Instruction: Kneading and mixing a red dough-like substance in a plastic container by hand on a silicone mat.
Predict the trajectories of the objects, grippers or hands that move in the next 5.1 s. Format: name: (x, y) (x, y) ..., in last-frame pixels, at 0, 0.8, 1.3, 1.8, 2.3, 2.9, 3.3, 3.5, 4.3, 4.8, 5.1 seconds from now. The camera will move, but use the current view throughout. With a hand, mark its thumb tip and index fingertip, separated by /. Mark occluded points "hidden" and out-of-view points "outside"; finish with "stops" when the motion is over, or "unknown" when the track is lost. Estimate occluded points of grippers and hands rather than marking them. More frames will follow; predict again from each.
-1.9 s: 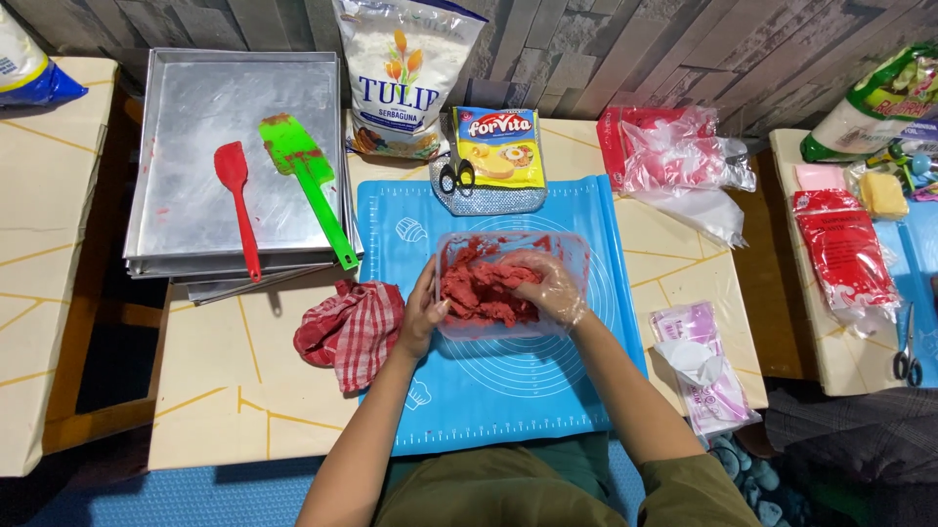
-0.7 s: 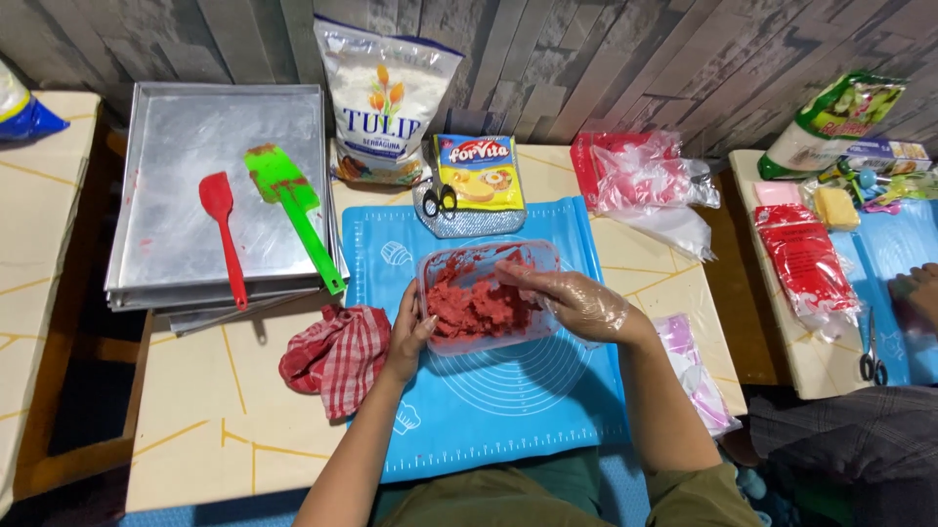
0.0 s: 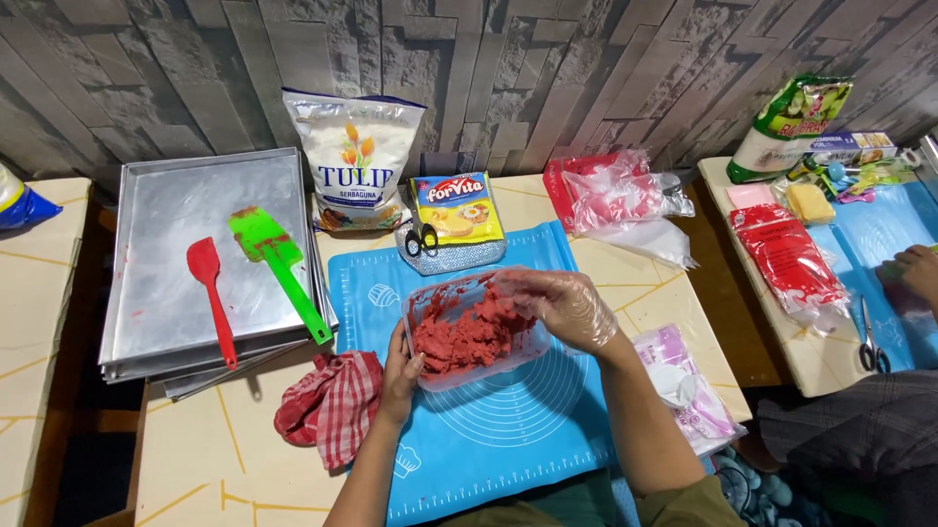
clear rectangular plastic container: (476, 328) (472, 327) (471, 329) (474, 323) (485, 343) (487, 350) (485, 344) (481, 346) (485, 334) (481, 331) (477, 333)
red dough: (467, 337) (454, 340) (458, 340) (456, 335) (471, 348) (478, 352) (461, 355) (458, 360) (474, 356) (475, 342) (473, 341)
left hand: (421, 358)/(406, 317) (426, 368)/(402, 315) (432, 371)/(396, 307) (437, 377)/(400, 308) (430, 381)/(402, 307) (424, 365)/(415, 313) (425, 363)/(412, 312) (419, 365)/(412, 315) (425, 356)/(421, 314) (433, 364)/(402, 308) (442, 373)/(403, 315)
right hand: (511, 298)/(497, 277) (469, 360)/(465, 322) (488, 298)/(487, 294) (442, 321)/(447, 325) (432, 353)/(415, 360) (424, 359)/(410, 355) (483, 327)/(479, 331) (446, 336)/(441, 337) (448, 356)/(451, 354) (537, 363)/(495, 368) (499, 344)/(498, 335)

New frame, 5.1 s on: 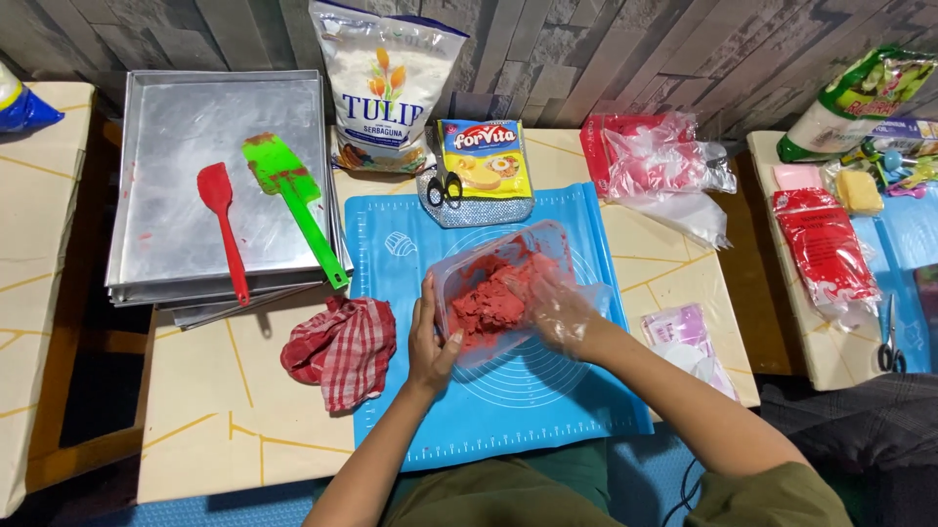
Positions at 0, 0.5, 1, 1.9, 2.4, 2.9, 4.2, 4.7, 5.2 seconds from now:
clear rectangular plastic container: (501, 294) (496, 285) (494, 286) (493, 278) (484, 279) (487, 306) (516, 300) (504, 300) (503, 304)
red dough: (494, 302) (492, 295) (484, 296) (485, 291) (483, 291) (494, 310) (515, 303) (510, 303) (503, 301)
left hand: (461, 332)/(425, 268) (447, 324)/(409, 267) (452, 328)/(410, 272) (452, 325)/(410, 274) (440, 314)/(398, 281) (457, 388)/(415, 342) (476, 245)/(478, 227) (481, 256)/(472, 233) (471, 299)/(472, 231)
right hand: (522, 308)/(521, 298) (542, 283)/(509, 310) (493, 313)/(490, 301) (464, 286)/(467, 272) (540, 252)/(518, 246) (549, 266)/(525, 264) (520, 304)/(508, 287) (540, 277)/(516, 266) (483, 251)/(491, 259)

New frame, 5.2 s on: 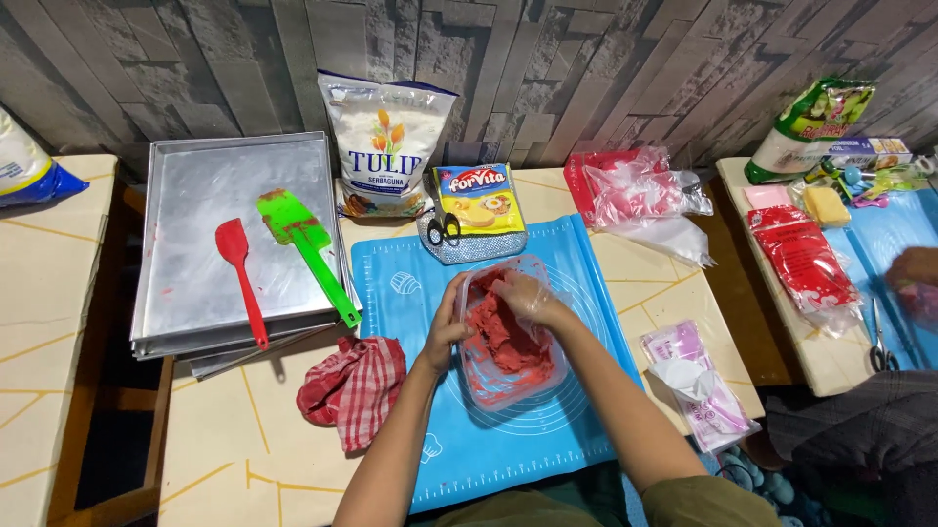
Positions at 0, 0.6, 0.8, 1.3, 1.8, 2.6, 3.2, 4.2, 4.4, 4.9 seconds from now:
red dough: (507, 331) (508, 342) (502, 346) (497, 329) (489, 319) (493, 325) (488, 319) (486, 313) (487, 310) (484, 321)
left hand: (478, 330)/(474, 266) (470, 318)/(466, 272) (452, 305)/(452, 272) (442, 299)/(439, 274) (449, 299)/(443, 277) (443, 297)/(444, 276) (447, 300)/(448, 278) (456, 306)/(448, 277) (451, 298)/(445, 273) (444, 298)/(440, 274)
right hand: (484, 284)/(492, 292) (467, 306)/(459, 313) (465, 321)/(459, 325) (546, 316)/(497, 316) (476, 384)/(462, 318) (512, 295)/(479, 286) (469, 341)/(454, 333) (489, 366)/(486, 364) (475, 357)/(460, 334) (485, 311)/(478, 297)

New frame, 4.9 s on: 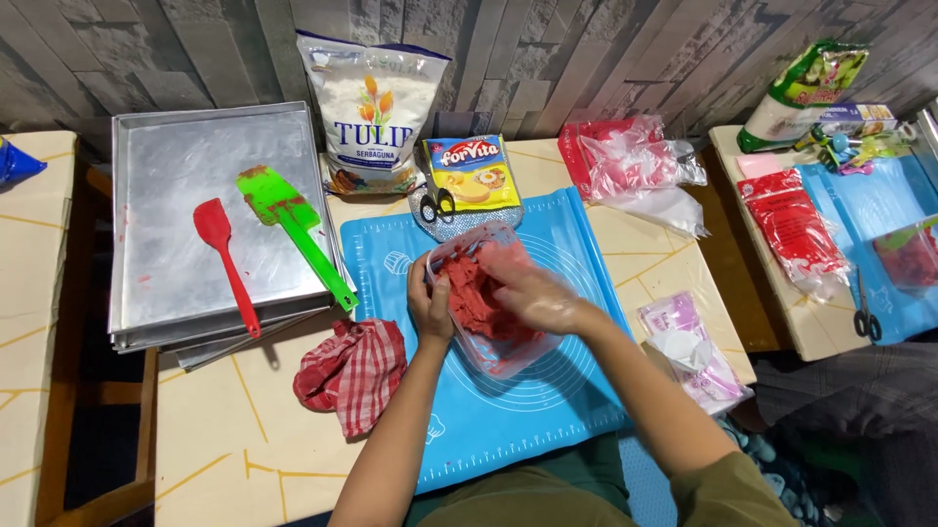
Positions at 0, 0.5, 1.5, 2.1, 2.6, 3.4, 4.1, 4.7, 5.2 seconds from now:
right hand: (487, 289)/(478, 274) (460, 308)/(445, 294) (468, 282)/(478, 294) (467, 294)/(454, 297) (467, 305)/(470, 314) (466, 311)/(477, 314) stops

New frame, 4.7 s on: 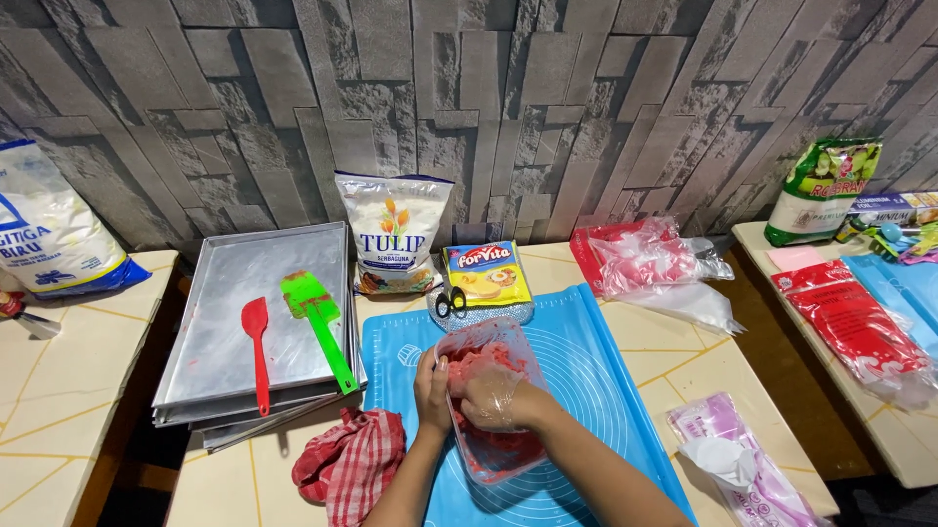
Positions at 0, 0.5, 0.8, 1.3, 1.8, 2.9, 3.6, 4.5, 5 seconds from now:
red dough: (487, 389) (488, 391) (488, 390) (489, 391) (489, 390) (490, 389) (498, 407) (495, 402) (489, 386)
right hand: (465, 401)/(474, 407) (464, 400)/(474, 409) (465, 402)/(472, 410) (464, 400)/(472, 411) (463, 402)/(470, 411) (470, 422)/(479, 430) (479, 357)/(469, 346) (480, 390)/(478, 396) (502, 440)/(511, 442)

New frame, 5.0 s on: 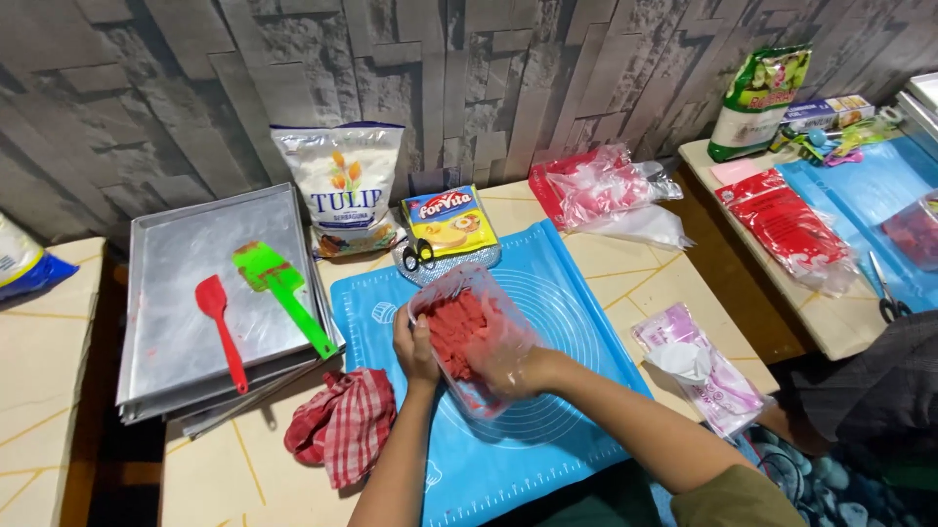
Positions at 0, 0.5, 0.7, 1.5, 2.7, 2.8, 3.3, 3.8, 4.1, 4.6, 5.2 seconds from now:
right hand: (487, 378)/(495, 379) (487, 400)/(488, 391) (492, 340)/(457, 332) (471, 371)/(453, 369) (513, 327)/(464, 334) (507, 342)/(478, 342) (488, 405)/(503, 400) (495, 329)/(460, 322) (482, 341)/(463, 307) (478, 328)/(453, 311) (480, 376)/(486, 375)

